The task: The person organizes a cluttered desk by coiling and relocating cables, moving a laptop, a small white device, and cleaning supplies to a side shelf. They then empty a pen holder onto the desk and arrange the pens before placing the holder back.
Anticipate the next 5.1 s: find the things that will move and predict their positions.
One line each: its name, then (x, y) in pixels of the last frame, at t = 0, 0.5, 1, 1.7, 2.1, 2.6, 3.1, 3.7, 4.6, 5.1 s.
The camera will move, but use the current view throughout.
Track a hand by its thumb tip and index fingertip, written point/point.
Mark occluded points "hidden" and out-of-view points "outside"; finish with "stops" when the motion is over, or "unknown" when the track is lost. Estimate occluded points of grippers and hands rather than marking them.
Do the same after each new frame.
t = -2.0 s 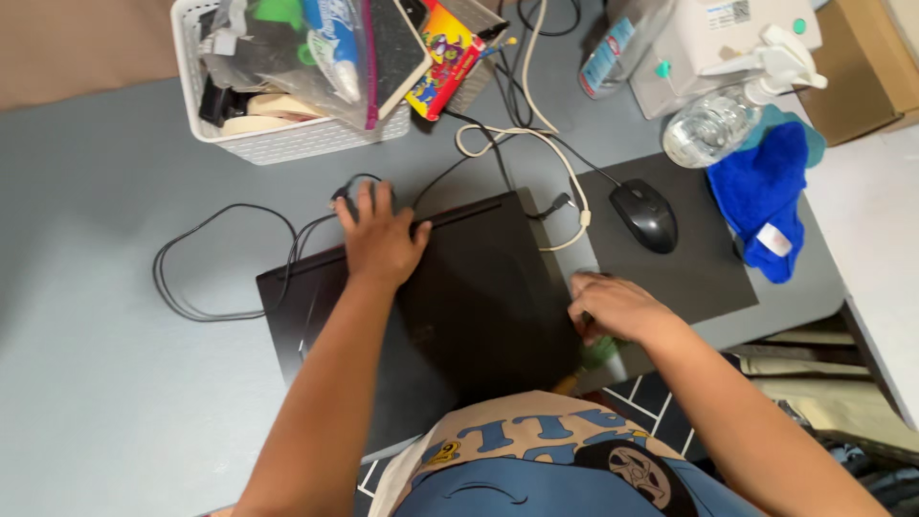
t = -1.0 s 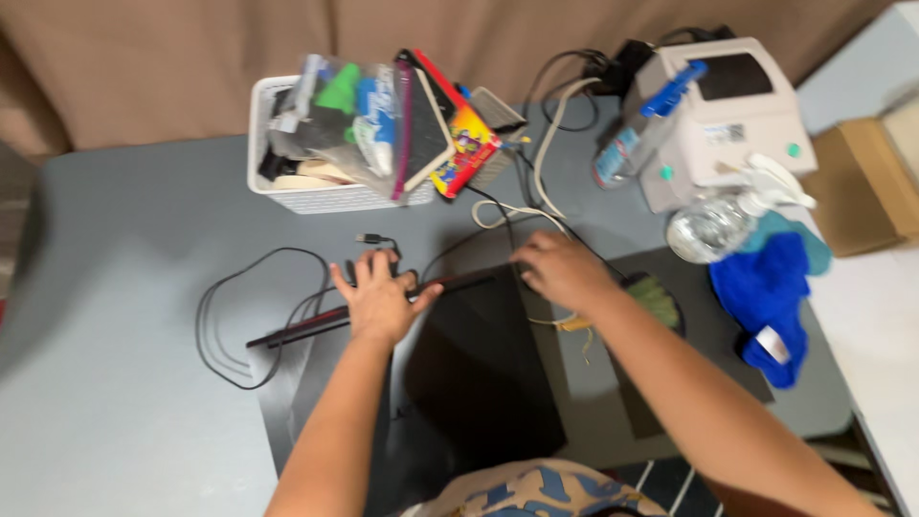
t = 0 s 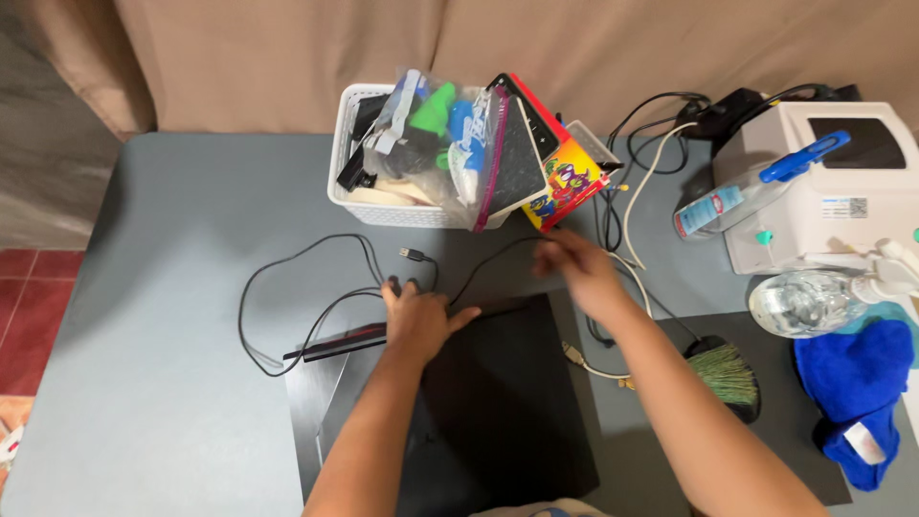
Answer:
black wired mouse: (722, 376) (722, 373) (722, 370) (690, 363) (678, 327) (701, 356) (669, 358) (628, 345) (600, 369) (604, 376)
left hand: (476, 311)/(439, 315) (466, 304)/(434, 309) (556, 349)/(561, 310) (598, 287)/(580, 296) (696, 255)/(720, 273) (732, 197)/(711, 219) (659, 181)/(649, 216) (748, 256)/(719, 287) (635, 272)/(623, 287) (662, 284)/(652, 307)
right hand: (551, 244)/(544, 256) (680, 258)/(676, 269) (578, 370)/(571, 373) (664, 389)/(668, 368) (651, 328)/(653, 303) (733, 245)/(698, 274) (868, 178)/(822, 206) (903, 115)/(866, 142) (765, 224)/(751, 221) (659, 292)/(652, 288)

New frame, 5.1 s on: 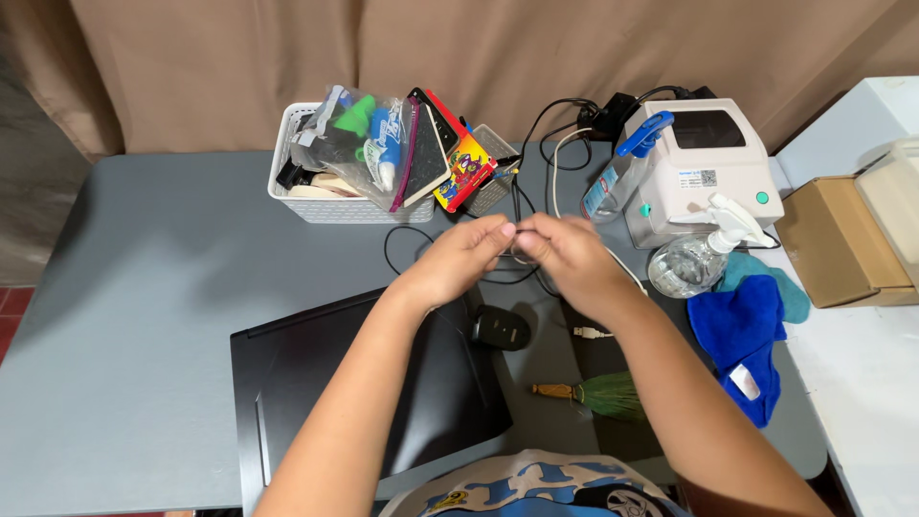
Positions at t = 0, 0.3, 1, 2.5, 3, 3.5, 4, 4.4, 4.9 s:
black wired mouse: (500, 327) (497, 321) (494, 316) (500, 313) (482, 314) (513, 320) (451, 311) (456, 315) (479, 348)
left hand: (512, 229)/(512, 252) (479, 223)/(467, 250) (482, 221)/(470, 248) (494, 245)/(486, 271) (509, 278)/(499, 274) (580, 268)/(571, 272) (510, 272)/(484, 294) (506, 265)/(482, 293) (535, 260)/(521, 291)
right hand: (524, 242)/(524, 243) (663, 181)/(648, 195) (638, 173)/(625, 184) (563, 219)/(561, 231) (612, 165)/(610, 199) (599, 106)/(625, 122) (606, 187)/(618, 171) (655, 189)/(670, 209) (549, 285)/(558, 252)

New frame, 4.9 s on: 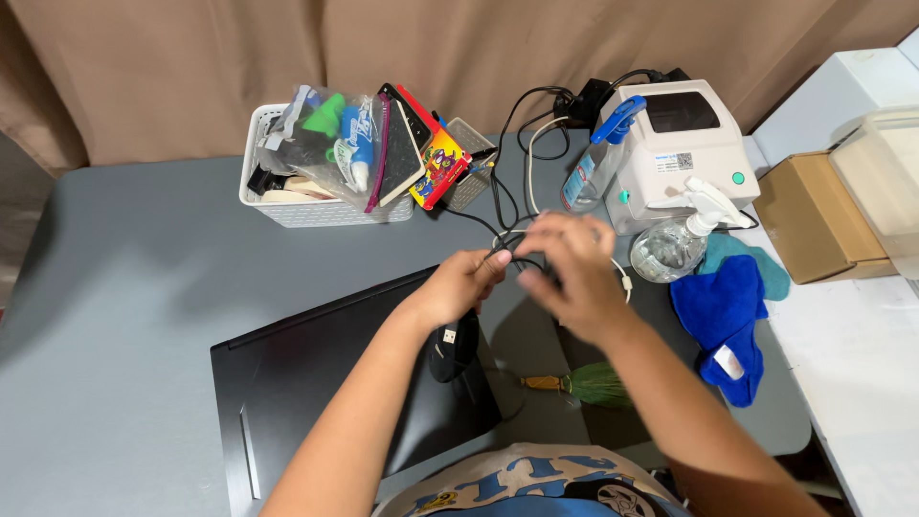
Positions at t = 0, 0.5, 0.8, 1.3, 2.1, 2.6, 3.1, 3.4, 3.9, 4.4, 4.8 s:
black wired mouse: (452, 346) (476, 344) (516, 362) (599, 314) (736, 279) outside outside outside outside outside outside
left hand: (506, 252)/(495, 285) (521, 259)/(502, 294) (567, 261)/(551, 296) (575, 233)/(588, 243) (739, 200)/(740, 234) (918, 161)/(892, 130) outside outside outside (908, 192)/(904, 136) (904, 166)/(909, 107)
right hand: (517, 277)/(526, 244) (582, 230)/(580, 231) (583, 274)/(575, 226) (608, 249)/(594, 248) (699, 289)/(680, 276) outside outside outside (912, 187)/outside (911, 180)/outside (891, 161)/outside

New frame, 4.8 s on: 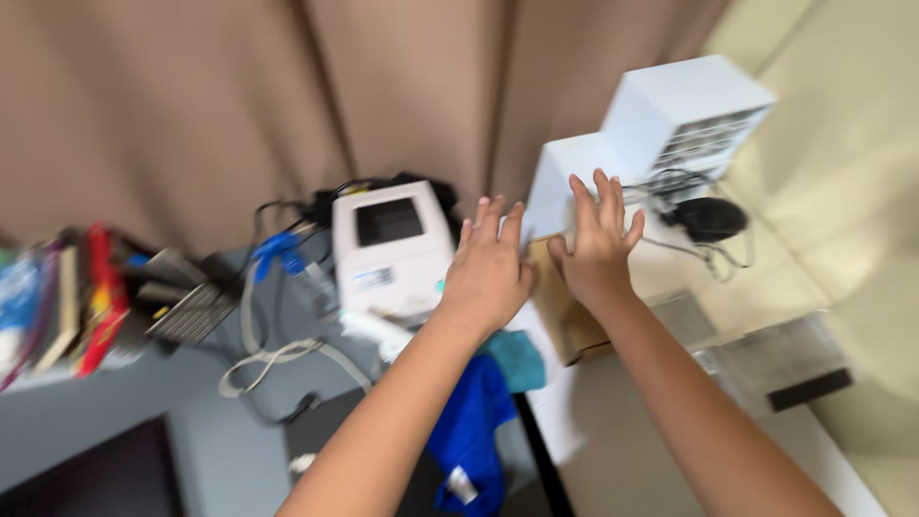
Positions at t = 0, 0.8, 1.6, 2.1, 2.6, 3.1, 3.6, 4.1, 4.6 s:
spray bottle with blue trigger: (304, 277) (304, 277) (361, 198) (517, 173) (534, 207) (532, 196) (526, 190) (518, 162) (518, 162)
teal cloth: (513, 358) (513, 358) (513, 358) (513, 358) (513, 358) (513, 358) (513, 358) (513, 358) (483, 340)
left hand: (526, 264)/(517, 205) (198, 366)/(198, 339) (312, 200)/(306, 132) (477, 198)/(484, 157) (456, 217)/(467, 190) (446, 224)/(460, 200) (427, 310)/(442, 285) (385, 347)/(395, 321) (402, 323)/(405, 294)
right hand: (555, 244)/(574, 184) (273, 288)/(242, 245) (344, 142)/(359, 117) (533, 120)/(549, 112) (550, 171)/(564, 170) (549, 163)/(562, 160) (542, 162)/(558, 145) (453, 300)/(436, 294) (497, 354)/(498, 318)

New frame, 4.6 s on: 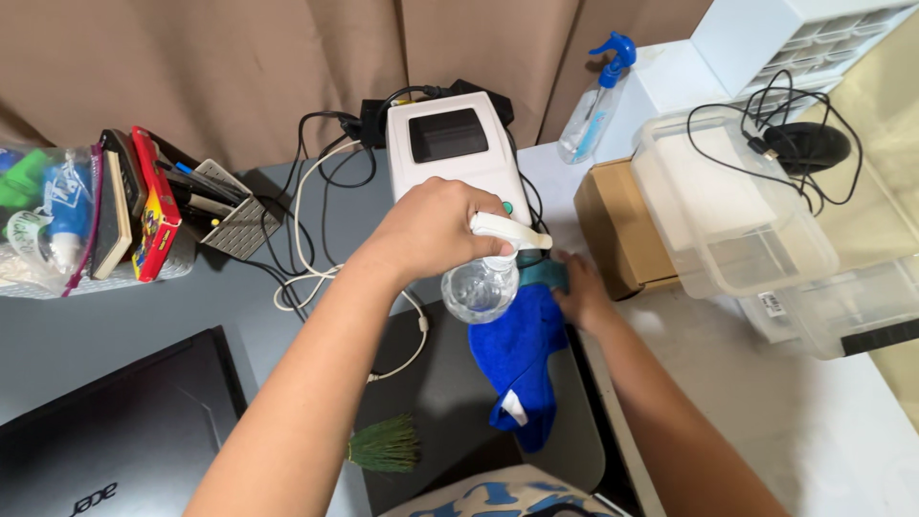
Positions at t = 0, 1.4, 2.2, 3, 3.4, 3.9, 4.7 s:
clear spray bottle with white trigger: (482, 276) (577, 91) (587, 147) (593, 126) stops
teal cloth: (543, 273) (570, 182) (564, 127) stops
white USB cable: (316, 276) (316, 276) (316, 276) (316, 276) (316, 276) (316, 276) (338, 271)
left hand: (505, 251)/(504, 218) (619, 3)/outside (599, 118)/(609, 88) (429, 214)/(432, 166) (240, 295)/(222, 257) (201, 281)/(172, 229) (277, 315)/(291, 293)
right hand: (557, 288)/(561, 252) (598, 131)/(594, 118) (606, 133)/(621, 90) (454, 200)/(448, 162) (310, 288)/(298, 260) (296, 266)/(288, 230) (363, 293)/(351, 278)

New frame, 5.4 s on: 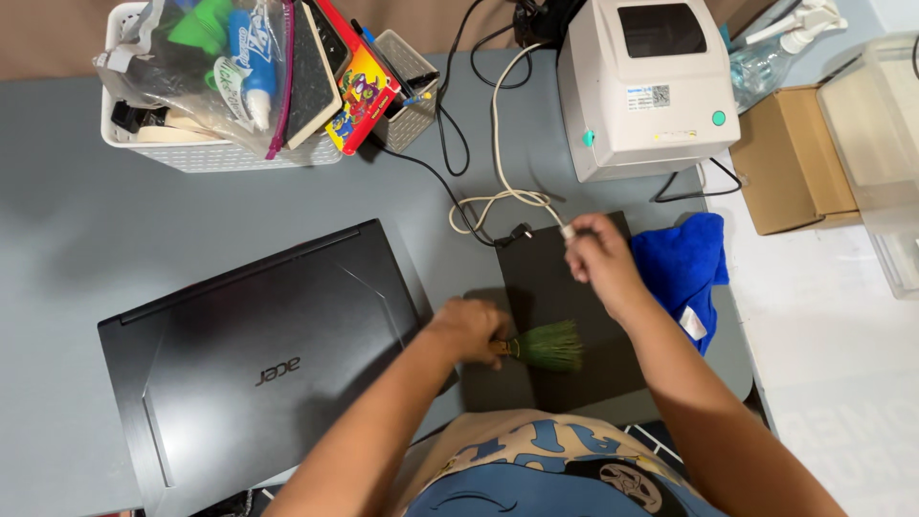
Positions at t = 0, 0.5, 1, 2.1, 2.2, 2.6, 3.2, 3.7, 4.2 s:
small green hand broom: (531, 346) (477, 273) (466, 252) (479, 226) (481, 232) (452, 246) stops
black rectangular mouse pad: (577, 313) (568, 314) (549, 300) (743, 270) (766, 269) (844, 241) outside outside (824, 207)
left hand: (496, 367)/(495, 338) (475, 314)/(462, 302) (492, 289)/(484, 279) (488, 276)/(471, 236) (505, 276)/(485, 227) (761, 261)/(761, 214) outside/(885, 152) outside/(896, 110) (823, 157)/(810, 118)
right hand: (572, 239)/(570, 229) (608, 308)/(616, 295) (585, 306)/(630, 288) (865, 310)/(839, 289) (893, 316)/(869, 292) outside outside outside outside

